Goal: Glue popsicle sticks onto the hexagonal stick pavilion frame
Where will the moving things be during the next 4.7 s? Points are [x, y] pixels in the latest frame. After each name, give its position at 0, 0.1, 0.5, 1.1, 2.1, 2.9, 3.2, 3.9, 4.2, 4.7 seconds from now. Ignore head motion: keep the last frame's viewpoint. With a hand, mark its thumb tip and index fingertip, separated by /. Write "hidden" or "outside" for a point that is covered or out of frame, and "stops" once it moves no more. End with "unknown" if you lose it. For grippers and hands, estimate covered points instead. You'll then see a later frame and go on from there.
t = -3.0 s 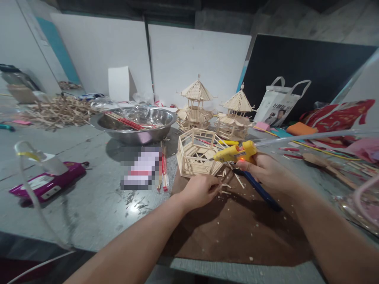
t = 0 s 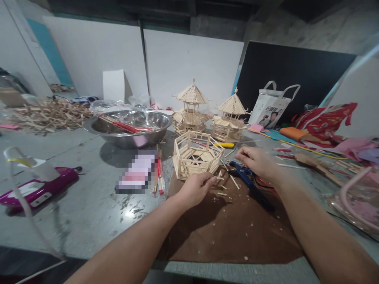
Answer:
tiny wooden stick piece: [214, 177] [213, 176] [212, 175] [212, 172] [205, 161] [205, 162] [205, 162] hidden hidden hidden
left hand: [216, 179]/[212, 190] [215, 176]/[212, 187] [214, 175]/[208, 187] [213, 174]/[209, 187] [208, 179]/[207, 185] [208, 180]/[208, 184] [208, 179]/[208, 183] [200, 168]/[199, 165] [197, 165]/[198, 165] [198, 165]/[197, 164]
right hand: [236, 155]/[239, 160] [231, 163]/[233, 169] [226, 167]/[233, 178] [218, 174]/[215, 175] [207, 162]/[208, 163] [206, 162]/[207, 164] [208, 162]/[207, 165] [213, 163]/[208, 162] stops

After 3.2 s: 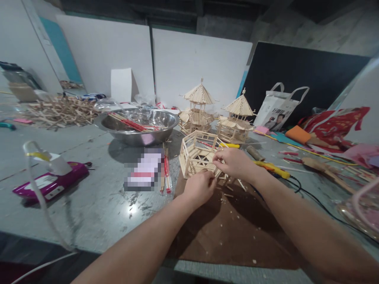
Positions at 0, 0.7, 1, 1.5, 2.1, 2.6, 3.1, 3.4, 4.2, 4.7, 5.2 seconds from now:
left hand: [215, 179]/[214, 183] [208, 167]/[206, 164] [204, 165]/[204, 164] [205, 165]/[204, 164] [206, 165]/[205, 158] [227, 192]/[224, 194] [227, 193]/[221, 196] [224, 193]/[219, 197] [224, 193]/[225, 194] stops
right hand: [215, 162]/[215, 165] [221, 163]/[216, 162] [221, 164]/[217, 163] [220, 164]/[216, 165] [221, 164]/[215, 156] [229, 165]/[225, 170] [247, 164]/[251, 174] [244, 178]/[241, 181] [244, 173]/[239, 173] [242, 150]/[238, 150] [235, 152]/[235, 153]

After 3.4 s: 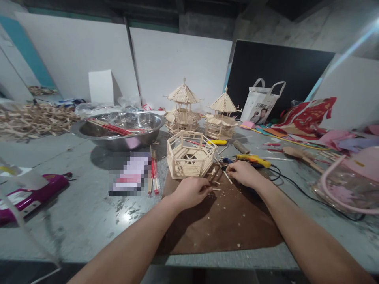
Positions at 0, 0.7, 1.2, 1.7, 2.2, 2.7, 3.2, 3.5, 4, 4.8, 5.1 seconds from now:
short wooden stick: hidden hidden hidden hidden [209, 158] [189, 159] [189, 158] [188, 157] [188, 159] stops
left hand: [211, 189]/[207, 193] [211, 188]/[212, 190] [211, 189]/[212, 192] [209, 189]/[211, 192] [207, 170]/[207, 166] [191, 156]/[189, 162] [191, 156]/[190, 161] [191, 156]/[190, 161] [163, 151]/[169, 157] [168, 157]/[170, 157] [172, 158]/[171, 159]
right hand: [230, 173]/[228, 176] [230, 168]/[226, 169] [228, 147]/[224, 146] [222, 149]/[222, 149] [217, 155]/[219, 157] [228, 157]/[227, 157] [216, 155]/[222, 167] [216, 158]/[217, 167] [212, 161]/[212, 162] [201, 161]/[202, 163] [201, 161]/[202, 163]

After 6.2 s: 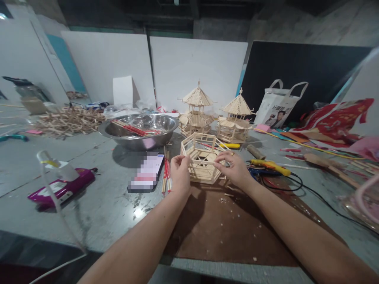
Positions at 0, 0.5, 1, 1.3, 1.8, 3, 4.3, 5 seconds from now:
short wooden stick: [203, 161] [204, 162] [202, 160] [201, 162] [201, 162] [204, 162] [203, 162] [227, 151]
left hand: [188, 157]/[185, 158] [192, 157]/[184, 155] [186, 156]/[184, 155] [181, 159]/[182, 158] [185, 161]/[183, 158] [191, 164]/[192, 164] [190, 163]/[190, 159] [188, 162]/[189, 154]
right hand: [215, 163]/[216, 164] [216, 166]/[216, 162] [217, 163]/[215, 163] [217, 163]/[216, 164] [217, 163]/[215, 163] [218, 163]/[218, 164] [217, 165]/[216, 165] [231, 152]/[229, 153]

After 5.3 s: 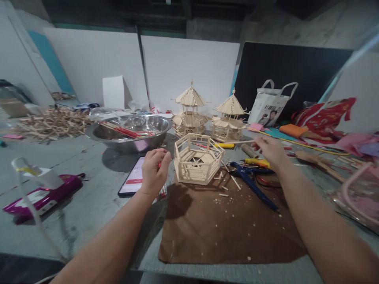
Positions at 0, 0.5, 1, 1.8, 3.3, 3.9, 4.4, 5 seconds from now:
long thin wooden stick: hidden hidden [232, 174] [230, 147] [214, 160] [210, 163] stops
left hand: [168, 155]/[170, 161] [173, 157]/[173, 161] [175, 160]/[175, 162] [176, 160]/[177, 162] [185, 166]/[186, 167] [186, 168]/[185, 160] stops
right hand: [253, 136]/[252, 145] [233, 160]/[233, 162] [229, 162]/[229, 164] [230, 147]/[228, 152] [236, 146]/[238, 144] [230, 160]/[232, 163] stops

